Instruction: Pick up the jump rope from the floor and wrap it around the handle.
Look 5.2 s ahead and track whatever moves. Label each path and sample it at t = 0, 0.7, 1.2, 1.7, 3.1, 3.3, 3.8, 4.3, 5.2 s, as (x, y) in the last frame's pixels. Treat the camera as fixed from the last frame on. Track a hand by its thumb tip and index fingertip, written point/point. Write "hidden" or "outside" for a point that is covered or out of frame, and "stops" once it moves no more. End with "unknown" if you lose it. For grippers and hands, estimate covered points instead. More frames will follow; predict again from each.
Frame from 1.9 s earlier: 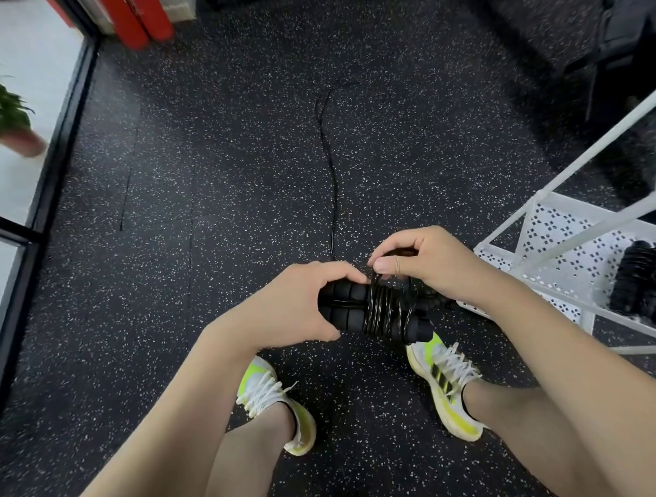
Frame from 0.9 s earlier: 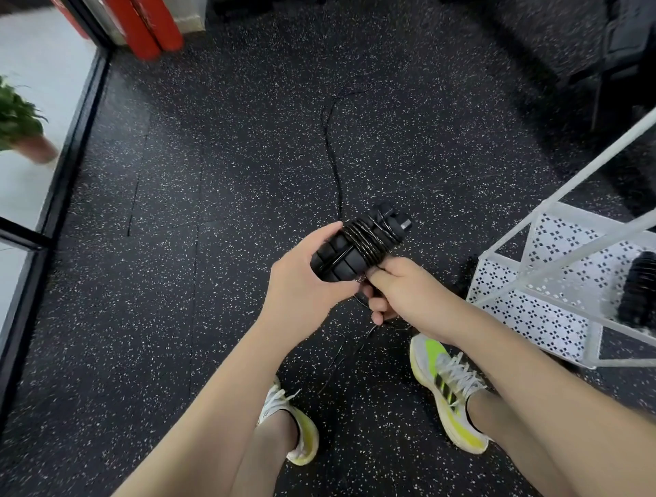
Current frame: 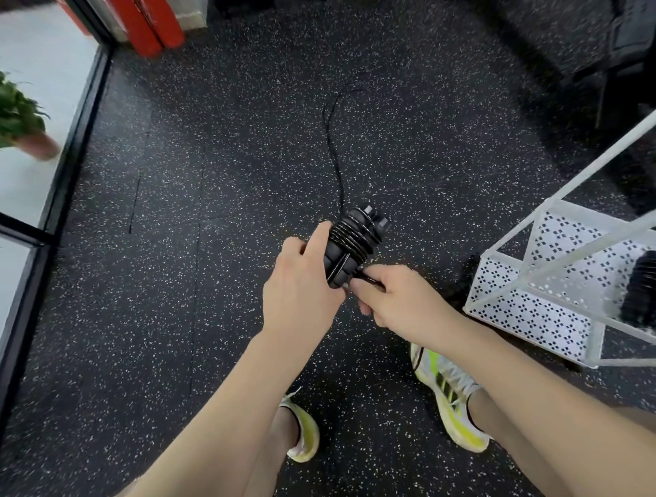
black jump rope: (353, 242) (353, 247) (331, 227) (305, 217) (248, 212) (229, 211) (239, 216) (252, 223) (234, 218)
left hand: (337, 281)/(326, 220) (363, 274)/(350, 255) (335, 249)/(319, 220) (310, 238)/(296, 223) (259, 231)/(237, 224) (241, 231)/(220, 228) (249, 238)/(225, 233) (260, 245)/(235, 237) (245, 237)/(223, 234)
right hand: (352, 279)/(360, 303) (368, 288)/(369, 309) (389, 271)/(376, 276) (372, 269)/(373, 275) (415, 228)/(427, 249) (428, 228)/(415, 246) (425, 247)/(399, 204) (498, 177)/(437, 189) (501, 238)/(491, 217)

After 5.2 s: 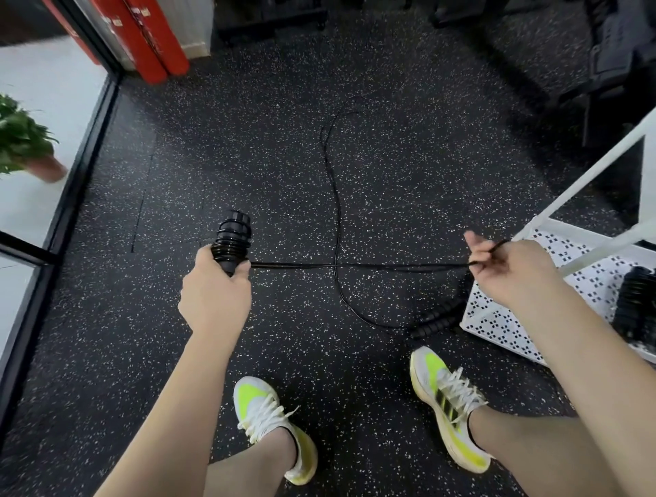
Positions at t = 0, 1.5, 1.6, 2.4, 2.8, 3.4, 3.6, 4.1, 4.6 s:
black jump rope: (232, 241) (366, 258) (367, 259) (372, 320) (381, 311) (346, 242) (336, 255) (370, 306) (401, 286)
left hand: (242, 259)/(221, 255) (346, 297)/(354, 237) (344, 297)/(352, 238) (341, 316)/(354, 288) (342, 308)/(354, 276) (318, 249)/(317, 237) (319, 254)/(301, 241) (346, 288)/(353, 264) (353, 277)/(360, 261)
right hand: (488, 257)/(477, 237) (353, 265)/(359, 302) (353, 265)/(359, 310) (373, 276)/(370, 279) (373, 269)/(369, 271) (352, 282)/(357, 309) (348, 301)/(344, 302) (364, 286)/(362, 283) (401, 257)/(399, 290)

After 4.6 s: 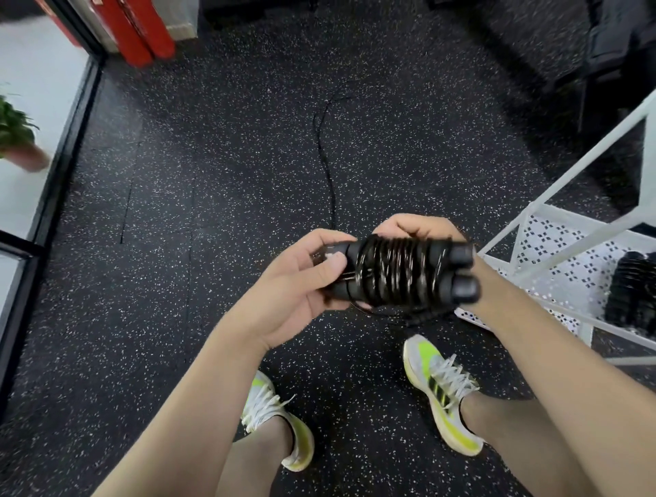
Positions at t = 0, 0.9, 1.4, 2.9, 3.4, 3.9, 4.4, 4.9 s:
black jump rope: (398, 273) (336, 228) (347, 222) (365, 232) (364, 231) (362, 230) (361, 237) (363, 243)
left hand: (348, 263)/(355, 247) (340, 254)/(316, 242) (349, 248)/(325, 240) (353, 267)/(351, 248) (356, 253)/(348, 240) (353, 256)/(342, 242) (353, 261)/(343, 250) (349, 259)/(345, 250)
right hand: (397, 243)/(395, 277) (355, 300)/(343, 295) (361, 251)/(358, 253) (369, 250)/(387, 251) (369, 249)/(386, 252) (376, 255)/(366, 258) (371, 251)/(363, 252) (370, 262)/(372, 262)

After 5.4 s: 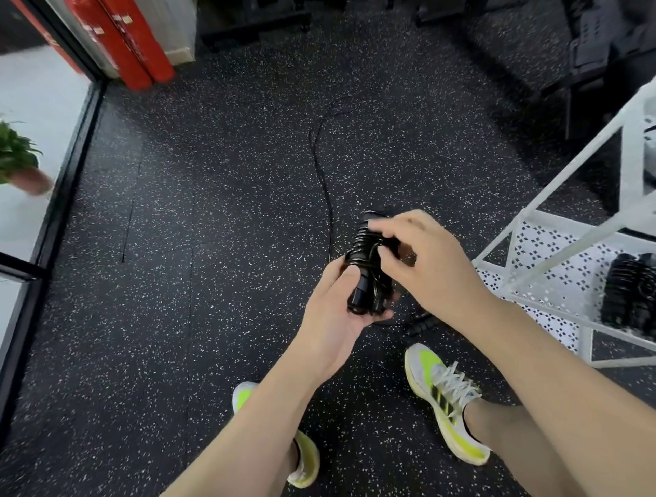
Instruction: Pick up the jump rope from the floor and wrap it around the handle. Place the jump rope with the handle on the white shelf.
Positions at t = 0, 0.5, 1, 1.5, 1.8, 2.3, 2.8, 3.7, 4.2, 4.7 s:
black jump rope: (369, 261) (408, 275) (545, 341) (586, 289) (586, 273) (583, 279) stops
black jump rope: (331, 220) (331, 220) (331, 220) (331, 220) (331, 220) (331, 220) (331, 220) (400, 330) (357, 280) (343, 287)
left hand: (353, 268)/(368, 260) (401, 285)/(409, 276) (556, 368)/(548, 348) (587, 307)/(575, 286) (585, 286)/(577, 272) (545, 330)/(550, 318) (411, 323)/(418, 312) (388, 326)/(389, 322) (368, 295)/(366, 286) (344, 294)/(346, 269)
right hand: (383, 250)/(370, 230) (436, 249)/(436, 251) (590, 334)/(606, 328) (651, 310)/(650, 294) (627, 303)/(626, 285) (580, 345)/(569, 350) (440, 335)/(439, 333) (409, 336)/(405, 314) (348, 306)/(365, 289) (343, 260)/(326, 255)

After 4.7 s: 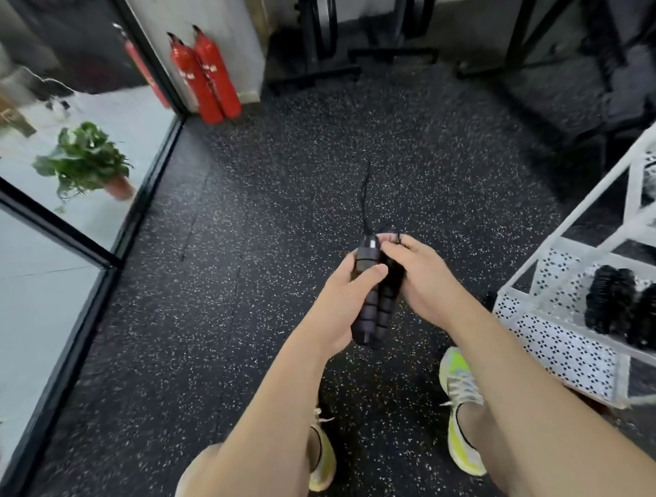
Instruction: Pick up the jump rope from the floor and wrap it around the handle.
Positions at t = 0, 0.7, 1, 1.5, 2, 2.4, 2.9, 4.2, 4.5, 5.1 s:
black jump rope: (376, 290) (377, 281) (371, 282) (342, 264) (300, 244) (314, 244) (354, 250) (376, 256) (367, 262) (396, 307)
left hand: (383, 270)/(386, 252) (383, 279)/(395, 233) (372, 288)/(381, 269) (344, 265)/(338, 242) (318, 205)/(314, 205) (333, 214)/(329, 208) (376, 217)/(365, 209) (379, 265)/(367, 251) (357, 259)/(348, 256) (376, 299)/(377, 283)
right hand: (384, 246)/(371, 241) (381, 204)/(366, 220) (393, 217)/(381, 223) (368, 239)/(368, 240) (341, 268)/(330, 235) (358, 244)/(334, 262) (395, 220)/(396, 258) (396, 245)/(381, 248) (376, 272)/(383, 281) (397, 282)/(399, 267)

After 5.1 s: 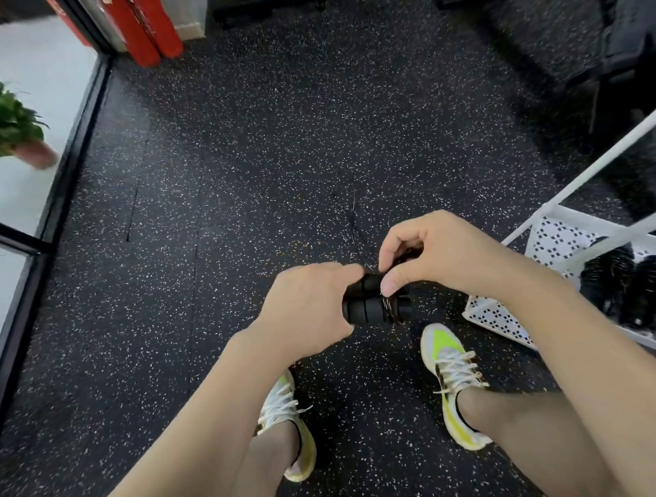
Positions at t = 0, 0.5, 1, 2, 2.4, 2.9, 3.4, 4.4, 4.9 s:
black jump rope: (375, 300) (380, 292) (319, 238) (369, 293) (381, 285) (348, 237) (328, 247) (383, 267) (336, 240)
left hand: (351, 307)/(352, 288) (354, 316)/(356, 291) (309, 267)/(308, 233) (346, 295)/(348, 278) (360, 302)/(361, 280) (349, 269)/(341, 245) (313, 262)/(309, 248) (365, 285)/(371, 257) (331, 252)/(320, 240)
right hand: (378, 294)/(380, 274) (385, 259)/(381, 253) (370, 274)/(365, 242) (363, 279)/(372, 263) (388, 247)/(384, 244) (367, 243)/(356, 257) (342, 281)/(343, 289) (386, 249)/(381, 254) (352, 268)/(345, 286)

